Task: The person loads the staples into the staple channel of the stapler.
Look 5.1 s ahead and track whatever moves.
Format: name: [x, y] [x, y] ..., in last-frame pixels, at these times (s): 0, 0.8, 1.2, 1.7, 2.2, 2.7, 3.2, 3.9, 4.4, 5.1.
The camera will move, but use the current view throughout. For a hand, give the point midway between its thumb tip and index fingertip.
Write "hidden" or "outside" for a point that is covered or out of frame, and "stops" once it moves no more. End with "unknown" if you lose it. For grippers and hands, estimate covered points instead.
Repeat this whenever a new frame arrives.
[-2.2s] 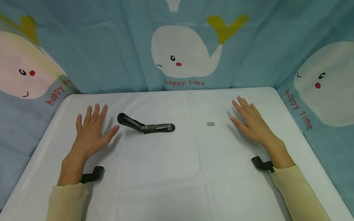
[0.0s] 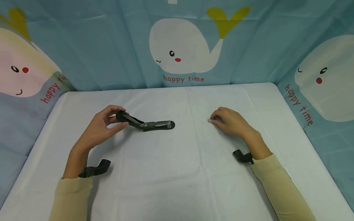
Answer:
silver strip of staples: [211, 120] [205, 119] [200, 119] [189, 119] [185, 119] [178, 118] [170, 117] [165, 120] stops
right hand: [209, 122] [204, 121] [199, 121] [187, 121] [183, 120] [174, 120] [167, 119] [162, 121] stops

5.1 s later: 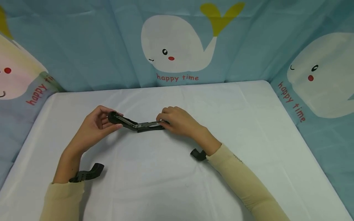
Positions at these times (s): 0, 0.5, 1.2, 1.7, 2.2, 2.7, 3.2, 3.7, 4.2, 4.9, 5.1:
right hand: [155, 124] [156, 125] [157, 125] [159, 125] [157, 125] [158, 125] [159, 125] [158, 124] [156, 122] [162, 126] [162, 126]

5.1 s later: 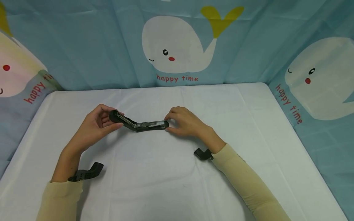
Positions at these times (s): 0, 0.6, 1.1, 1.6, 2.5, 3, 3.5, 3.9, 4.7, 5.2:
black stapler: [139, 125] [139, 125] [139, 125] [140, 125] [142, 124] [143, 123] [146, 123] [149, 122] stops
left hand: [113, 121] [113, 120] [113, 120] [116, 119] [124, 116] [127, 115] [135, 116] [140, 116] [144, 117] [148, 119]

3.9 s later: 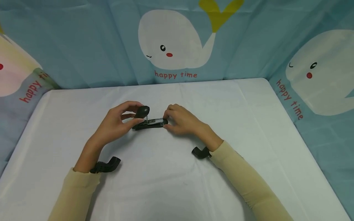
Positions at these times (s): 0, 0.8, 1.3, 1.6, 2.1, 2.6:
left hand: [138, 114] [142, 116] [146, 117] [148, 118] [150, 119] [151, 119]

